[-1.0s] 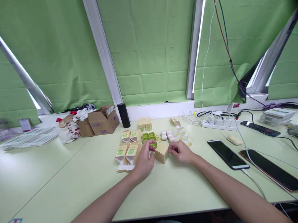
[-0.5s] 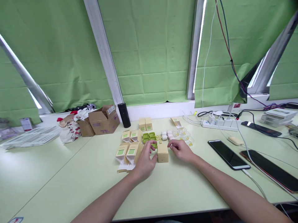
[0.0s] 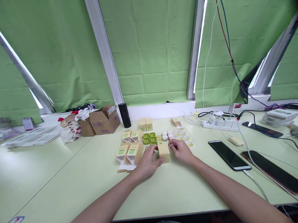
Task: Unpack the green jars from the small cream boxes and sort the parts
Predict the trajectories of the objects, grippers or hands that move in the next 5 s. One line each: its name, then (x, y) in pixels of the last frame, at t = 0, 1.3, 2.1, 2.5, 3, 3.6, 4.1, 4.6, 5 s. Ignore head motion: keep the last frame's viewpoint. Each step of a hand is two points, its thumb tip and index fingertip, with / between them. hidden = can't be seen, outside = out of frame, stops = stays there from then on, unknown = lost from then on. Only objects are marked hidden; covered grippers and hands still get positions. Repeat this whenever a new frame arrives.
small cream box with green label: (164, 153) (158, 146) (160, 147) (160, 148) stops
left hand: (162, 159)/(160, 148) (156, 152)/(159, 147) (157, 153)/(155, 143) (160, 156)/(157, 145) (159, 155)/(159, 147) (159, 155)/(157, 141) stops
right hand: (171, 146)/(169, 148) (165, 153)/(164, 144) (171, 145)/(170, 137) (175, 145)/(166, 141) (173, 145)/(166, 144) (169, 147)/(166, 148) (168, 150)/(168, 152) (167, 155)/(165, 151) (167, 150)/(165, 148)

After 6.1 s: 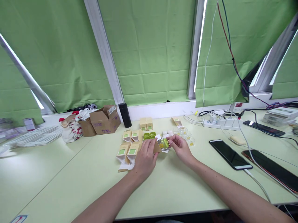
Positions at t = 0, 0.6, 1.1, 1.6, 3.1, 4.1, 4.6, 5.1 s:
small cream box with green label: (157, 146) (151, 138) (153, 138) (154, 139) (161, 139) stops
green jar cap: (165, 143) (172, 142) (167, 149) stops
clear plastic jar shell: (162, 146) (171, 146) (167, 153) stops
left hand: (156, 151)/(158, 138) (152, 144)/(146, 131) (149, 140)/(150, 136) (152, 141)/(154, 138) (161, 148)/(157, 137) (160, 149)/(157, 137) (161, 152)/(158, 136) (162, 150)/(156, 140)
right hand: (168, 140)/(170, 143) (174, 136)/(175, 139) (169, 145)/(168, 147) (165, 145)/(163, 142) (164, 142)/(164, 140) (163, 144)/(163, 143) (164, 142)/(164, 142) (165, 142)/(164, 141)

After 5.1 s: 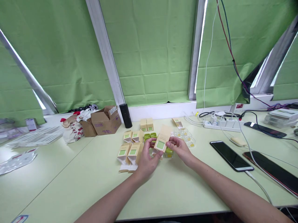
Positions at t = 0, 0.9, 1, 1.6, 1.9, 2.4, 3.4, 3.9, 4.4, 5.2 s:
small cream box with green label: (162, 141) (162, 141) (161, 142) (162, 143) (161, 143) (162, 143) (164, 147) (159, 129) (163, 119) (168, 123)
left hand: (163, 151)/(157, 140) (157, 147)/(157, 139) (159, 149)/(157, 140) (159, 145)/(156, 140) (158, 146)/(155, 143) (158, 146)/(156, 143) (151, 149)/(156, 149) (150, 137)/(150, 135) (162, 117)/(159, 121) (167, 122)/(165, 121)
right hand: (166, 142)/(165, 142) (166, 142)/(166, 143) (166, 142)/(166, 143) (165, 144)/(164, 138) (165, 143)/(167, 146) (167, 144)/(170, 147) (170, 147)/(169, 139) stops

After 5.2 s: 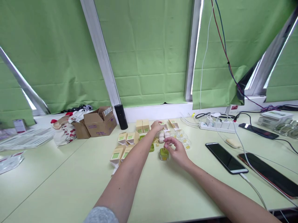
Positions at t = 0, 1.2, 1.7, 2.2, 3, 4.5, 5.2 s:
green jar cap: (164, 152) (164, 152) (164, 152) (160, 155) (156, 147) (154, 144) (153, 148)
clear plastic jar shell: (164, 157) (164, 157) (164, 157) (162, 159) (162, 147) (161, 143) (160, 147)
left hand: (163, 124)/(160, 123) (167, 126)/(164, 119) (158, 140)/(162, 134) (159, 162)/(162, 151) (155, 150)/(154, 142) (151, 146)/(151, 140) (151, 147)/(151, 148)
right hand: (166, 145)/(164, 142) (166, 144)/(165, 142) (172, 148)/(167, 145) (168, 154)/(163, 148) (162, 150)/(159, 147) (157, 148)/(160, 139) (159, 154)/(158, 143)

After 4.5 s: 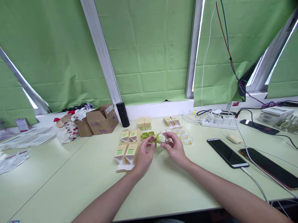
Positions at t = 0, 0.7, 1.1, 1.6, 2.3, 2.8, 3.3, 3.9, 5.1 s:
green jar cap: (159, 139) (159, 143) (159, 145) (157, 144) (151, 143) (152, 143) (152, 143) (152, 143) (157, 143)
clear plastic jar shell: (164, 139) (163, 143) (163, 146) (163, 146) (172, 132) (180, 141) (181, 142) (181, 142) (182, 144)
white inner jar cup: (162, 139) hidden hidden hidden (155, 142) (156, 142) (155, 143) (155, 142) (161, 143)
left hand: (155, 142)/(154, 137) (155, 143)/(155, 144) (155, 144)/(155, 147) (154, 143)/(153, 145) (149, 138)/(147, 141) (150, 138)/(148, 142) (150, 138)/(148, 142) (150, 139)/(148, 142) (153, 140)/(154, 146)
right hand: (161, 143)/(163, 135) (162, 149)/(162, 139) (161, 153)/(160, 140) (161, 151)/(160, 139) (176, 134)/(175, 135) (185, 142)/(182, 144) (187, 142)/(185, 143) (185, 138)/(181, 136) (163, 146)/(159, 139)

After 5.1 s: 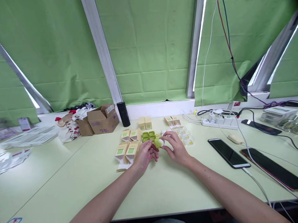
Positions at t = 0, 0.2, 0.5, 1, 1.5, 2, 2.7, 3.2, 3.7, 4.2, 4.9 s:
green jar cap: (157, 142) (160, 139) (164, 138) (164, 139) (159, 142) (160, 141) (157, 144) (157, 144) (157, 144) (157, 144) (159, 143)
white inner jar cup: (162, 142) (164, 139) (167, 138) (168, 139) (163, 142) (162, 144) (161, 146) (161, 145) (162, 144) (163, 143) (167, 138)
left hand: (153, 139)/(155, 145) (152, 139)/(153, 146) (152, 139)/(151, 146) (153, 139)/(151, 143) (157, 143)/(154, 138) (159, 145)/(159, 138) (158, 146)/(160, 141) (158, 145)/(160, 141) (161, 149)/(160, 140) (162, 147)/(159, 139) (160, 146)/(157, 138)
right hand: (164, 146)/(160, 139) (164, 143)/(162, 137) (167, 137)/(166, 139) (167, 137)/(167, 141) (161, 146)/(163, 140) (162, 148)/(160, 140) (163, 148)/(157, 142) (163, 148)/(157, 141) (162, 146)/(160, 142) (163, 144)/(161, 142) (169, 137)/(165, 137)

